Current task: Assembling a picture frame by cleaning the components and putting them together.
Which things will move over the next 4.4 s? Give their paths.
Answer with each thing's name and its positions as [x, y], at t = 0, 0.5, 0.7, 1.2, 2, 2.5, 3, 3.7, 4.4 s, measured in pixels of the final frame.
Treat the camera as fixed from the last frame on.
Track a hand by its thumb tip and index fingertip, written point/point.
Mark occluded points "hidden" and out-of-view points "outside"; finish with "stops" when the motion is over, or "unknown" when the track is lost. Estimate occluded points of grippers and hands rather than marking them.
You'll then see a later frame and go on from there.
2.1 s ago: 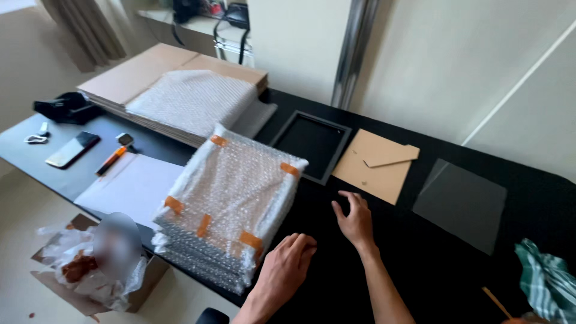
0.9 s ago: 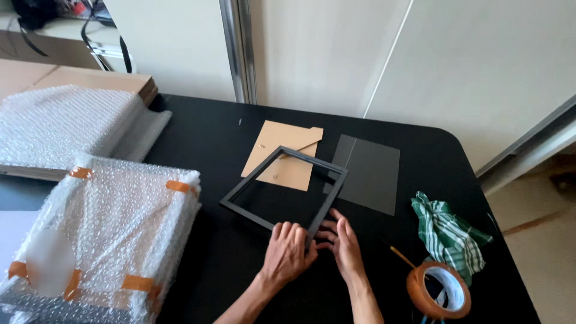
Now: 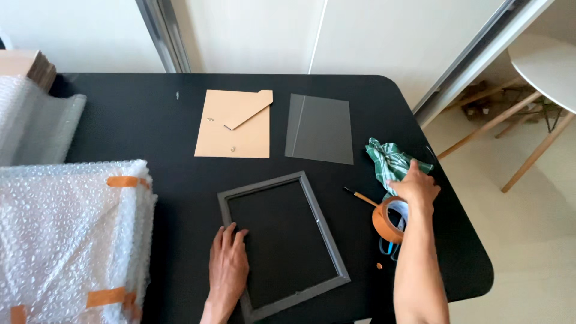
green plaid cloth: [394, 164] [378, 162] [377, 148] [279, 178] [322, 228] [370, 151] [354, 171] stops
craft knife with orange handle: [363, 197] [363, 197] [363, 197] [363, 197] [363, 197] [363, 197] [363, 197] [337, 209] [274, 177]
left hand: [242, 247]/[245, 230] [235, 206]/[220, 192] [233, 200]/[221, 190] [233, 200]/[223, 187] [232, 202]/[223, 191] [234, 201]/[227, 189] [233, 202]/[227, 192] [238, 199]/[230, 190] [256, 204]/[254, 187]
right hand: [387, 181]/[414, 160] [382, 178]/[394, 167] [405, 156]/[408, 147] [294, 200]/[284, 181] [332, 240]/[316, 224] [376, 159]/[389, 144] [395, 250]/[396, 246] [349, 225]/[341, 222] [285, 190]/[282, 185]

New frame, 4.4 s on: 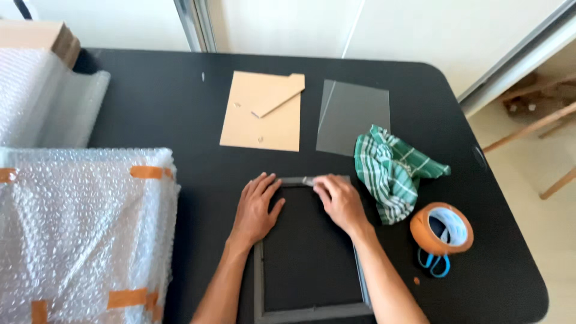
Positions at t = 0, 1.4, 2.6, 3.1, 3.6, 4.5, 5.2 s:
craft knife with orange handle: [317, 182] [312, 189] [308, 191] [309, 192] [307, 191] [307, 186] [308, 186]
right hand: [316, 188]/[313, 183] [307, 189]/[307, 190] [303, 188]/[305, 188] [303, 187]/[304, 187] [303, 188]/[303, 186] [299, 186]/[298, 177] [298, 185]/[299, 177]

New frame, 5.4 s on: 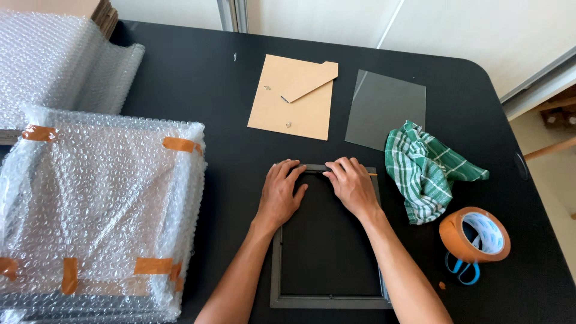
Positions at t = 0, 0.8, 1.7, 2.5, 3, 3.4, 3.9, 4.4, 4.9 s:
dark grey picture frame: [330, 235] [330, 235] [330, 235] [330, 235] [328, 243] [328, 247] [331, 244] [336, 247] [332, 250]
craft knife with orange handle: [345, 174] [345, 171] [345, 174] [346, 174] [358, 179] [381, 208] [386, 215] [361, 201] [366, 205]
left hand: [306, 186]/[306, 168] [306, 186]/[305, 168] [306, 186]/[305, 168] [307, 185]/[305, 168] [299, 185]/[297, 175] [309, 185]/[302, 175] [281, 196]/[272, 193] [304, 221]/[291, 205] [312, 204]/[316, 195]
right hand: [326, 172]/[327, 166] [326, 171]/[329, 167] [333, 179]/[329, 171] [334, 177]/[330, 172] [348, 178]/[351, 177] [370, 215]/[374, 211] [374, 222]/[379, 208] [361, 204]/[356, 194] [355, 205]/[351, 205]

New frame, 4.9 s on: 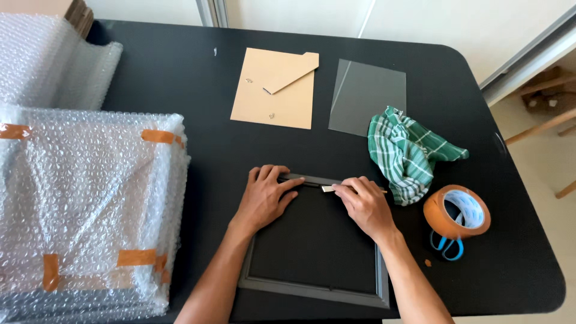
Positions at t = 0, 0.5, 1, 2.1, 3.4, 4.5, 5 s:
right hand: [338, 190]/[334, 190] [338, 188]/[333, 189] [332, 190]/[333, 188] [327, 187]/[332, 188] [324, 186]/[330, 184] [326, 184]/[324, 178] [324, 184]/[324, 179]

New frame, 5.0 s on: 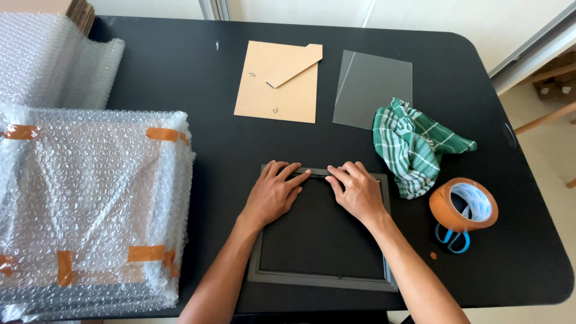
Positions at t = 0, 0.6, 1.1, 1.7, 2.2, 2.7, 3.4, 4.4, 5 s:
dark grey picture frame: [324, 226] [324, 226] [324, 226] [325, 226] [315, 230] [329, 240] stops
craft knife with orange handle: [346, 180] [344, 177] [341, 174] [375, 181] [387, 190] [364, 176] [360, 183] stops
left hand: [300, 189]/[309, 174] [301, 188]/[308, 175] [300, 188]/[309, 174] [301, 189]/[307, 173] [266, 211]/[263, 198] [293, 244]/[275, 242] [311, 188]/[319, 171] stops
right hand: [329, 177]/[329, 172] [331, 175]/[329, 171] [330, 175]/[329, 172] [358, 174]/[354, 170] [373, 187]/[371, 188] [351, 173]/[353, 172] [344, 181]/[346, 178] [338, 182]/[346, 180] [338, 180]/[344, 177]

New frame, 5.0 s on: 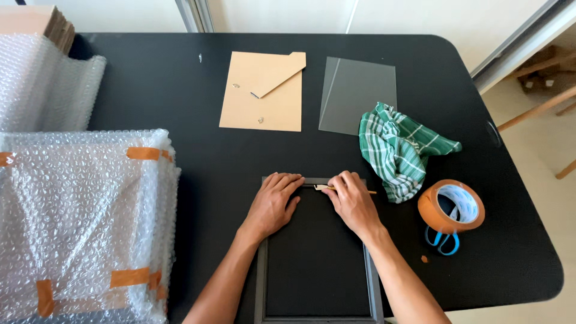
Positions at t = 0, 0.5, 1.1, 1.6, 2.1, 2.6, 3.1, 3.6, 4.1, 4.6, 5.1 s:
craft knife with orange handle: [343, 190] [342, 191] [343, 191] [345, 187] [343, 187] [344, 187] [343, 186] [344, 183] [343, 182] [344, 181] [364, 184]
right hand: [325, 189]/[331, 186] [324, 190]/[333, 192] [324, 188]/[332, 189] [324, 188]/[324, 179] [323, 187]/[323, 180] [323, 185]/[323, 179] [324, 187]/[323, 181] [322, 184]/[323, 180] [326, 186]/[323, 181] [323, 185]/[325, 180] [349, 179]/[348, 173]

